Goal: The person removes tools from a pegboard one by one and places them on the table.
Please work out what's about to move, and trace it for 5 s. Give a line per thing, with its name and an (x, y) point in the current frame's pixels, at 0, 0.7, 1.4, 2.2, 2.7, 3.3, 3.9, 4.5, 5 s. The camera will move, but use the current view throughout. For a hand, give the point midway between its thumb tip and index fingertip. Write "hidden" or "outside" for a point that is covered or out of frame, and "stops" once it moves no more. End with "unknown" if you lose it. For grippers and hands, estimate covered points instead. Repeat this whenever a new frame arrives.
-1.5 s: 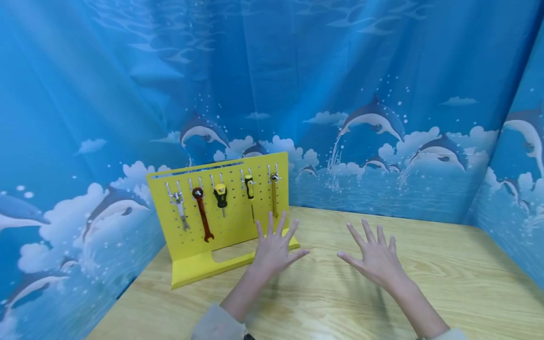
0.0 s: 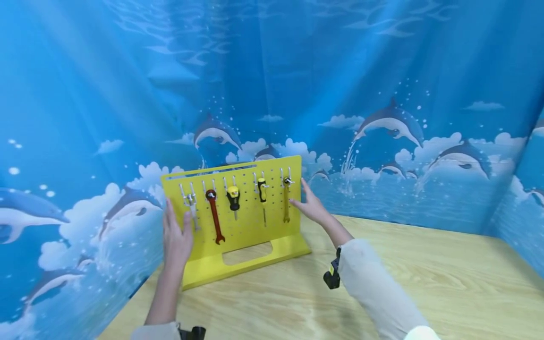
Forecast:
yellow pegboard stand: (241, 221) (246, 223) (257, 225) (271, 228) (281, 231) (289, 234) (295, 237) (300, 240) (300, 240)
left hand: (175, 204) (178, 207) (191, 204) (207, 203) (214, 203) (224, 203) (230, 203) stops
right hand: (297, 187) (306, 193) (323, 204) (337, 211) (346, 216) (357, 223) (366, 227) (372, 230) (378, 231)

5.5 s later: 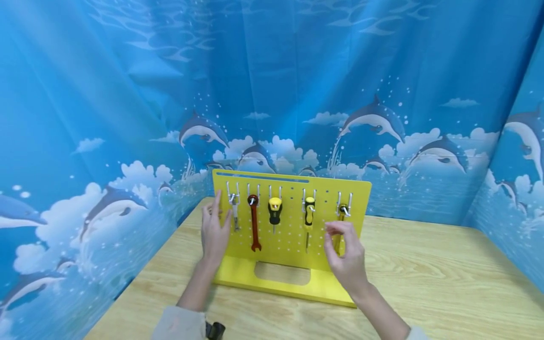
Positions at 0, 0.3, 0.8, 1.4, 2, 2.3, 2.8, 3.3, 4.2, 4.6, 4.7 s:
small silver wrench: (235, 212) (235, 212) (235, 212) (236, 212) (237, 221) (238, 223) (237, 226) (246, 228) (303, 244) (329, 254) (338, 257)
left hand: (225, 200) (232, 201) (232, 201) (234, 202) (235, 205) (234, 207) (231, 208) (241, 209) (302, 228) (328, 237) (336, 241)
right hand: (326, 231) (267, 236) (242, 235) (238, 236) (238, 240) (239, 242) (239, 245) (247, 248) (304, 267) (329, 275) (337, 279)

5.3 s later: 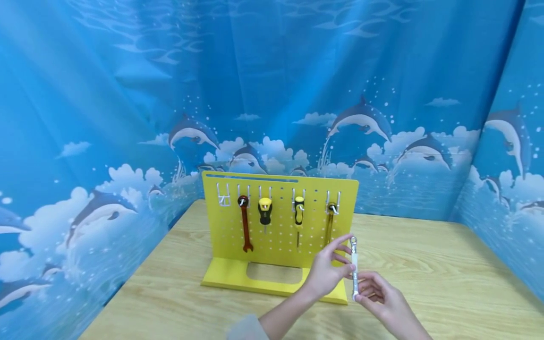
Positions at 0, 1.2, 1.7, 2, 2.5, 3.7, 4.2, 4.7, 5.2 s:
small silver wrench: (354, 268) (374, 280) (372, 282) (371, 284) (371, 287) stops
left hand: (353, 251) (369, 265) (368, 269) (367, 272) (367, 276) (369, 281) (369, 276) (355, 273) (301, 254)
right hand: (354, 288) (374, 297) (374, 299) (373, 300) (373, 302) (372, 302) (380, 291) (368, 274) (317, 266)

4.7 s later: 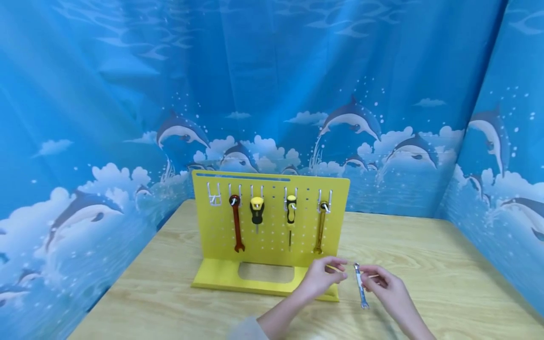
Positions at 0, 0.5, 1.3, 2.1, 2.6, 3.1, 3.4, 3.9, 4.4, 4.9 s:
red wrench: (237, 223) (237, 223) (237, 223) (241, 229) (240, 233) (241, 237) (242, 239) (254, 242) (280, 247) (306, 254)
left hand: (347, 271) (294, 254) (234, 215) (232, 208) (233, 209) (232, 210) (232, 211) (245, 212) (275, 218) (304, 223)
right hand: (359, 272) (309, 264) (248, 254) (242, 253) (241, 259) (243, 263) (244, 267) (255, 272) (279, 278) (303, 283)

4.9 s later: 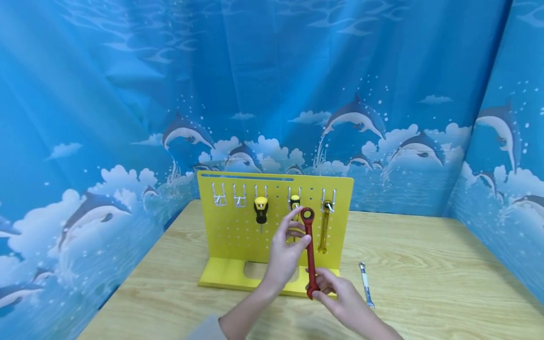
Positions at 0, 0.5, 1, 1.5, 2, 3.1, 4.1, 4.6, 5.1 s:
red wrench: (310, 253) (338, 257) (364, 261) (378, 263) (383, 269) (380, 277) (380, 280) stops
left hand: (307, 222) (336, 226) (361, 229) (375, 232) (377, 236) (371, 250) (372, 258) stops
right hand: (306, 282) (333, 287) (357, 291) (374, 292) (383, 296) stops

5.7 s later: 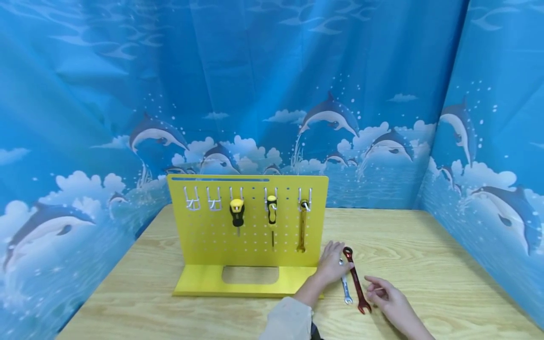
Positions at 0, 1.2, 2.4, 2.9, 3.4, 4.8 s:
stubby yellow and black screwdriver: (237, 213) (237, 213) (240, 214) (241, 215) (241, 220) (311, 234)
left hand: (348, 254) (300, 239) (236, 207) (240, 207) (240, 211) (312, 225)
right hand: (366, 286) (327, 247) (239, 236) (237, 239) (237, 248) (309, 263)

